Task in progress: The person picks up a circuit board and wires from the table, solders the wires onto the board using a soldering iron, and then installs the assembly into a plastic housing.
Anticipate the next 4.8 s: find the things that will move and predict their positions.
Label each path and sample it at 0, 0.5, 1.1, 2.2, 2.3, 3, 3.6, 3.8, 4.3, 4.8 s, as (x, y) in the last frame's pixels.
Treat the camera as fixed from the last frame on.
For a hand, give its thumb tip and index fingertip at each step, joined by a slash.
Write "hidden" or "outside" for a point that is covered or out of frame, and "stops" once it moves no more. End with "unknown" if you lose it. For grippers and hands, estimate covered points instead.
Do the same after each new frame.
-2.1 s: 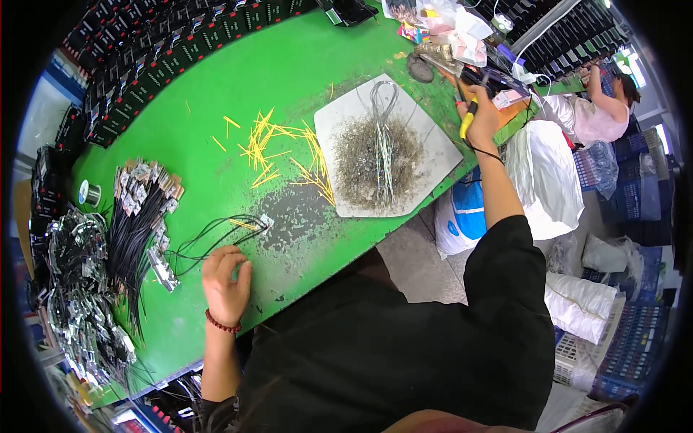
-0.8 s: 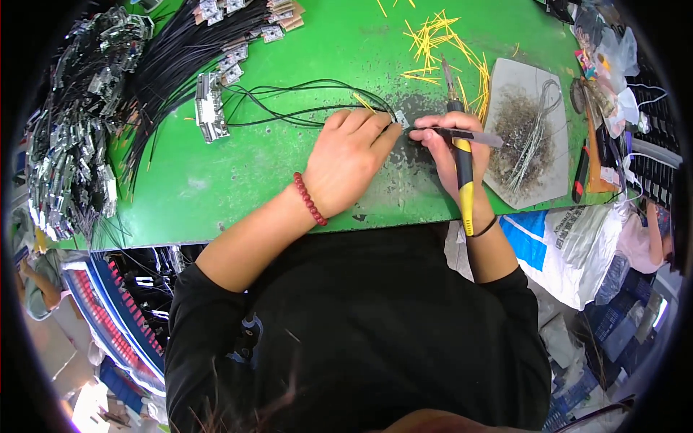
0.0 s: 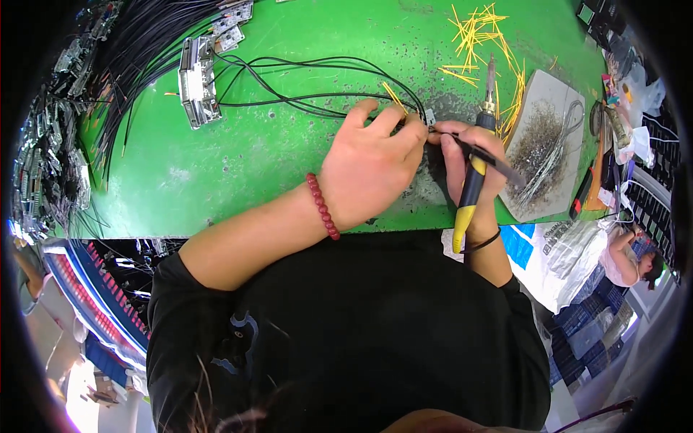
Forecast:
yellow and black soldering iron: (476, 171) (500, 164) (475, 164) (513, 189) (523, 194) (541, 216) (508, 199) (505, 202) (505, 199) (545, 213)
dark metal tweezers: (479, 153) (505, 133) (474, 133) (511, 147) (524, 152) (590, 160) stops
small circuit board with black wires: (429, 117) (431, 114) (424, 124) (425, 128) (428, 130) (439, 150) stops
left hand: (405, 156)/(419, 134) (408, 145)/(421, 128) (402, 153)/(417, 140) (393, 157)/(409, 142) (395, 157)/(412, 142) (312, 171)/(328, 149) (245, 227)/(246, 183) (241, 231)/(246, 193) (242, 218)/(246, 179) (266, 192)/(272, 172)
right hand: (439, 138)/(457, 132) (474, 124)/(485, 120) (439, 134)/(453, 127) (495, 151)/(514, 145) (512, 163)/(532, 157) (546, 194)/(559, 193) (498, 197)/(499, 187) (495, 203)/(496, 190) (501, 189)/(502, 178) (550, 180)/(562, 179)

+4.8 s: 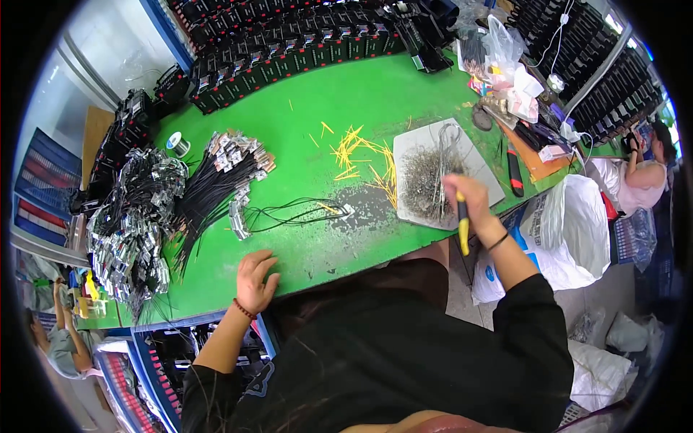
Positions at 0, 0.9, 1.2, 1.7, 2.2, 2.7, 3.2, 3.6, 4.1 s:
yellow and black soldering iron: (461, 208) (434, 59) (463, 76) (382, 201) (346, 160) (332, 169) (367, 188) (360, 231) (376, 229)
small circuit board with black wires: (348, 209) (348, 209) (348, 209) (348, 209) (348, 209) (348, 209) (348, 209) (347, 225) (353, 224)
black plastic housing: (424, 45) (423, 39) (414, 82) (335, 124) (309, 164) (304, 156) (299, 204) stops
left hand: (276, 275)/(276, 260) (331, 247)/(328, 210) (353, 196)/(339, 156) (309, 157)/(313, 149) (278, 188)/(288, 181) (304, 185)/(299, 173) (343, 229)/(339, 229) (331, 237)/(337, 226) (347, 231)/(345, 220)
right hand: (447, 187)/(444, 177) (431, 54)/(431, 49) (438, 66)/(443, 63) (360, 181)/(363, 174) (339, 159)/(324, 151) (326, 163)/(316, 158) (350, 186)/(343, 173) (351, 232)/(345, 215) (357, 231)/(357, 209)

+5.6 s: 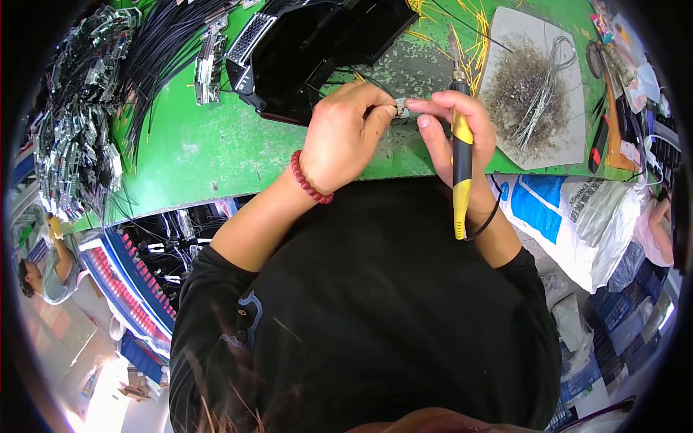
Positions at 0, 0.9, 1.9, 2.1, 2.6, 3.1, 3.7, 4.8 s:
yellow and black soldering iron: (462, 146) (455, 137) (444, 126) (479, 136) (574, 196) (577, 195) (578, 198) (506, 163)
small circuit board with black wires: (402, 108) (401, 106) (401, 104) (404, 108) (404, 105) (416, 107) stops
left hand: (388, 109)/(387, 105) (391, 113)/(386, 108) (391, 114)/(387, 110) (393, 113)/(392, 107) (383, 111)/(388, 107) (385, 125)/(393, 119) (393, 112)/(398, 110) (400, 103)/(399, 105)
right hand: (418, 118)/(430, 96) (410, 112)/(426, 87) (405, 103)/(413, 78) (443, 101)/(451, 84) (574, 168)/(568, 146) (568, 170)/(573, 164) (571, 172)/(573, 170) (477, 140)/(484, 130)

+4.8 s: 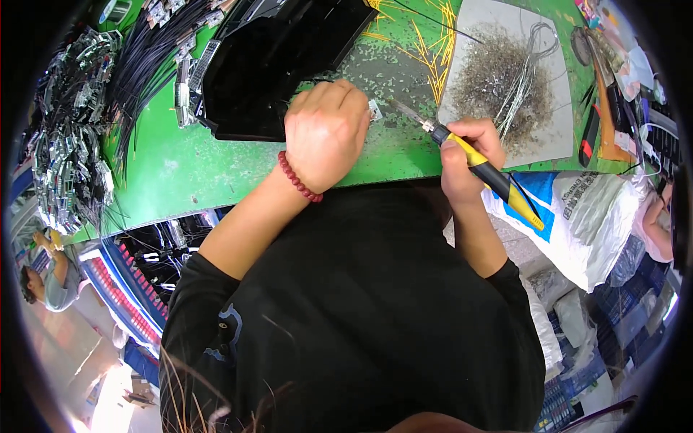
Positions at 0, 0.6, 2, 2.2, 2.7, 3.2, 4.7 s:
yellow and black soldering iron: (476, 162) (456, 154) (401, 141) (467, 152) (464, 169) stops
right hand: (443, 140)/(452, 129) (419, 132)/(435, 108) (379, 125)/(382, 96) (439, 124)/(442, 88) (429, 147)/(438, 138) (429, 151)/(436, 141) (433, 150)/(444, 137)

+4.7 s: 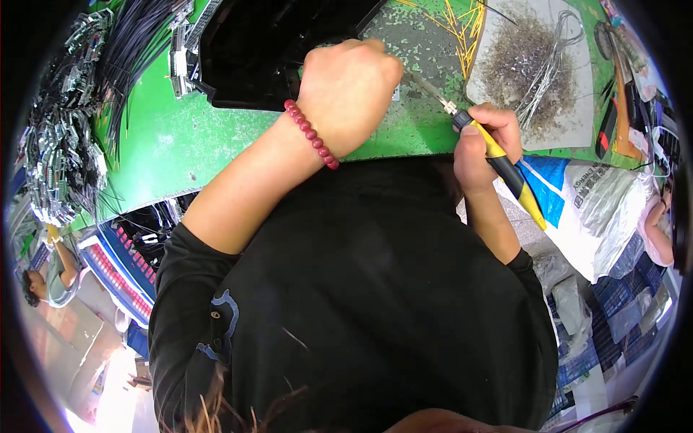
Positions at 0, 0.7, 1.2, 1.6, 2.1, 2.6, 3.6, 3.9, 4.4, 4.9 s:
yellow and black soldering iron: (491, 152) (440, 141) (450, 141) (499, 144) (494, 152) (502, 152) (508, 57) (495, 28) (465, 129) (489, 132)
small circuit board with black wires: (395, 92) (393, 88) (392, 90) (391, 90) (392, 90) (392, 90) (402, 70) (400, 71) (415, 91) (412, 83)
left hand: (373, 81)/(372, 81) (380, 76)/(371, 78) (378, 80)/(373, 81) (377, 79)/(373, 79) (378, 81)/(376, 78) (378, 82)/(376, 79) (387, 76)/(383, 73) (379, 77)/(379, 73) (406, 79)/(415, 68) (402, 87)/(395, 85)
right hand: (461, 126)/(471, 113) (414, 114)/(408, 99) (409, 111)/(412, 91) (492, 124)/(471, 78) (456, 124)/(465, 117) (479, 128)/(481, 115) (488, 24)/(503, 8) outside (420, 96)/(435, 71) (437, 90)/(468, 61)

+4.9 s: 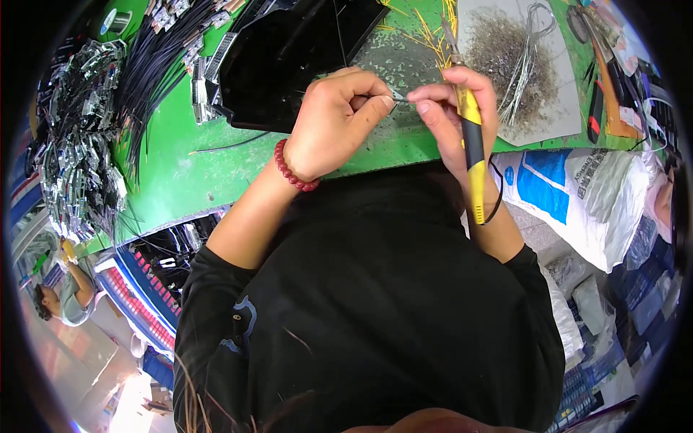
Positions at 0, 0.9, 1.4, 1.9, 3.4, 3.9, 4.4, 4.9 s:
yellow and black soldering iron: (471, 130) (465, 127) (457, 129) (456, 130) (482, 163) (489, 165) (489, 165) (486, 161)
right hand: (419, 100)/(443, 70) (407, 116)/(417, 81) (402, 119)/(414, 77) (398, 122)/(414, 76) (445, 146)/(453, 135) (453, 145)/(461, 136) (452, 145)/(459, 136) (447, 139)/(455, 132)

